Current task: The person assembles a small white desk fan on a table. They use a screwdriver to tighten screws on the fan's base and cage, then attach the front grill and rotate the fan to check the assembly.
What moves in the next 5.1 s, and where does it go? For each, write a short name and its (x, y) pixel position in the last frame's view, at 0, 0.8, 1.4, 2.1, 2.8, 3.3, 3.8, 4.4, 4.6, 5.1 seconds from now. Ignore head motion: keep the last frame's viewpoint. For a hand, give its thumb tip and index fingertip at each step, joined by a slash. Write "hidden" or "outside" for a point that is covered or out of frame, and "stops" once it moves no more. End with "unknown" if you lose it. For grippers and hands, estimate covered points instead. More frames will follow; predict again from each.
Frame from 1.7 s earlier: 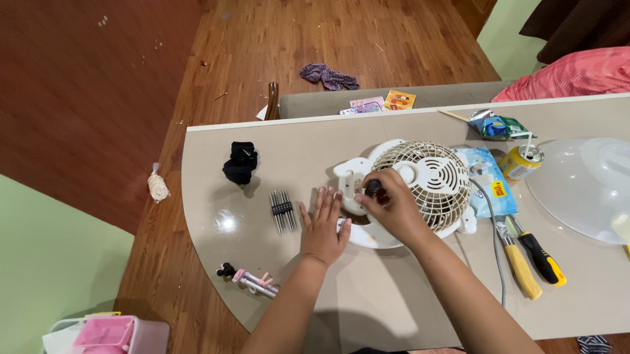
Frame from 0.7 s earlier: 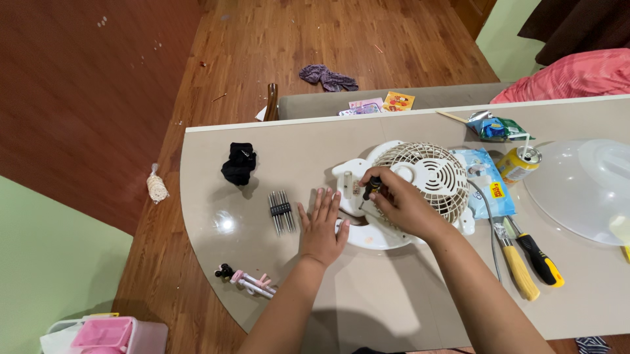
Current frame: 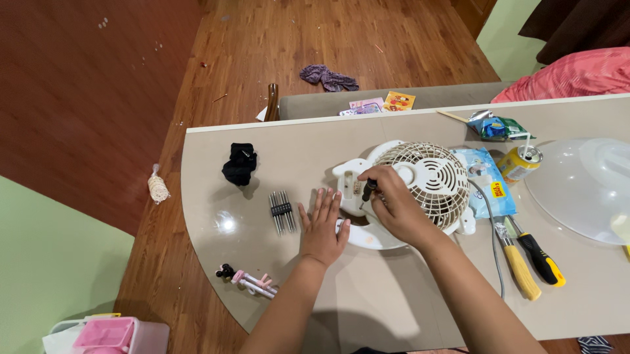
small black and yellow screwdriver: (368, 191) (370, 192) (371, 190) (373, 189) (372, 189) (369, 189) (373, 185) (382, 175) (411, 155) (390, 139)
left hand: (347, 223)/(338, 193) (348, 224)/(338, 195) (347, 223)/(338, 194) (347, 223)/(338, 193) (348, 223)/(339, 193) (348, 223)/(339, 194) (349, 222)/(339, 192) (348, 220)/(340, 190) (349, 221)/(340, 194) (345, 173)/(342, 157)
right hand: (375, 198)/(363, 178) (371, 200)/(363, 183) (365, 199)/(366, 183) (373, 197)/(368, 173) (372, 197)/(368, 175) (374, 198)/(364, 180) (374, 191)/(370, 166) (379, 185)/(380, 158) (401, 164)/(422, 135) (381, 147)/(395, 122)

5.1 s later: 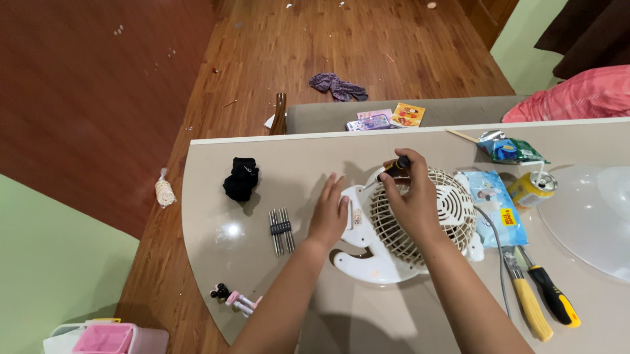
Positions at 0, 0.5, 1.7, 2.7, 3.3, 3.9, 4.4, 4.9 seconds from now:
small black and yellow screwdriver: (393, 170) (386, 172) (361, 184) (354, 177) (354, 177) (353, 173) (350, 169) (354, 172)
small white desk fan: (411, 222) (406, 224) (400, 220) (398, 209) (397, 209) (394, 207) (398, 204) (403, 208)
left hand: (345, 198)/(342, 180) (341, 207)/(340, 194) (343, 211)/(339, 200) (351, 211)/(340, 184) (349, 211)/(341, 187) (352, 191)/(350, 176) (351, 194)/(348, 186) (360, 218)/(336, 204)
right hand: (383, 177)/(399, 153) (376, 178)/(393, 155) (356, 194)/(357, 167) (353, 188)/(350, 165) (353, 187)/(351, 168) (354, 182)/(349, 166) (345, 181)/(347, 165) (349, 181)/(350, 171)

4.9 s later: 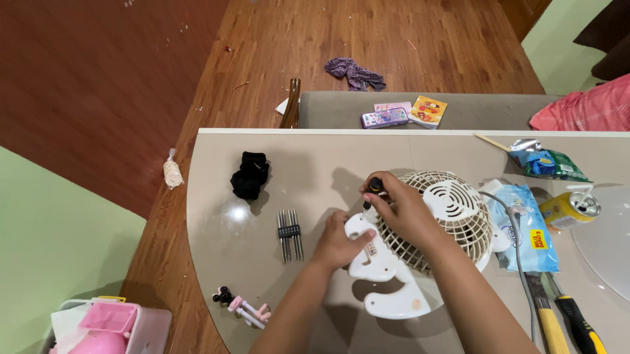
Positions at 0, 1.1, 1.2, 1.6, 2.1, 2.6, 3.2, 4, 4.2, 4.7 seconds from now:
small black and yellow screwdriver: (373, 188) (383, 199) (381, 201) (383, 203) (380, 203) (375, 202) (377, 210) (388, 210) (385, 209) (378, 215)
small white desk fan: (423, 233) (422, 243) (422, 243) (423, 243) (422, 245) (425, 243) (428, 248) stops
left hand: (373, 232)/(348, 214) (371, 226)/(360, 206) (371, 226)/(361, 205) (369, 227)/(360, 205) (372, 215)/(374, 205) (367, 216)/(369, 205) (370, 228)/(346, 197) (356, 232)/(344, 202) (356, 232)/(345, 202) (357, 233)/(355, 208)
right hand: (366, 197)/(369, 186) (367, 199)/(382, 194) (363, 204)/(382, 197) (365, 213)/(381, 200) (367, 212)/(381, 201) (359, 191)/(368, 199) (371, 180)/(373, 190) (369, 203)/(393, 204) (365, 210)/(387, 197) (380, 221)/(377, 210)

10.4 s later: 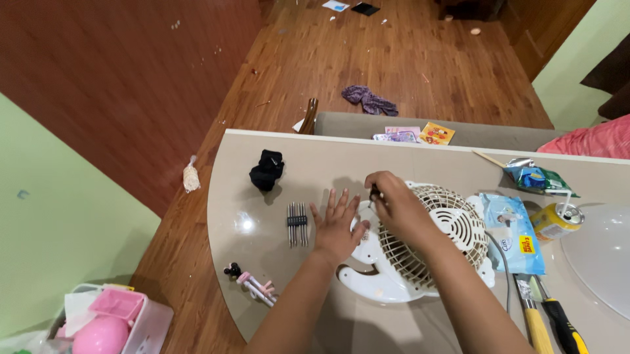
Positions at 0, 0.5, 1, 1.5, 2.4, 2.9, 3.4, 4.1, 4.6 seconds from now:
right hand: (373, 198)/(368, 184) (374, 198)/(380, 183) (366, 194)/(372, 180) (372, 191)/(374, 173) (371, 189)/(397, 190) (373, 194)/(370, 175) (375, 191)/(379, 169) (373, 189)/(382, 169) (367, 187)/(380, 180)

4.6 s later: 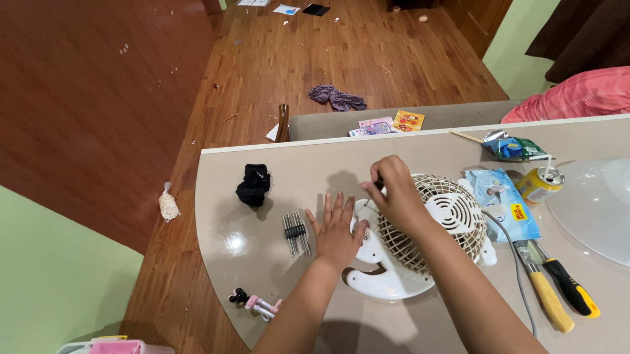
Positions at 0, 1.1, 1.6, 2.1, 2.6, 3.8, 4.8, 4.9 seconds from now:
left hand: (365, 223)/(351, 198) (364, 223)/(351, 197) (364, 223)/(350, 198) (364, 223)/(350, 198) (364, 221)/(350, 195) (369, 195)/(365, 186) (352, 214)/(352, 200) (352, 214)/(351, 199)
right hand: (363, 184)/(375, 175) (369, 184)/(384, 166) (369, 189)/(364, 174) (377, 191)/(362, 175) (377, 189)/(365, 170) (371, 194)/(369, 162) (365, 193)/(362, 173) (361, 189)/(363, 173)

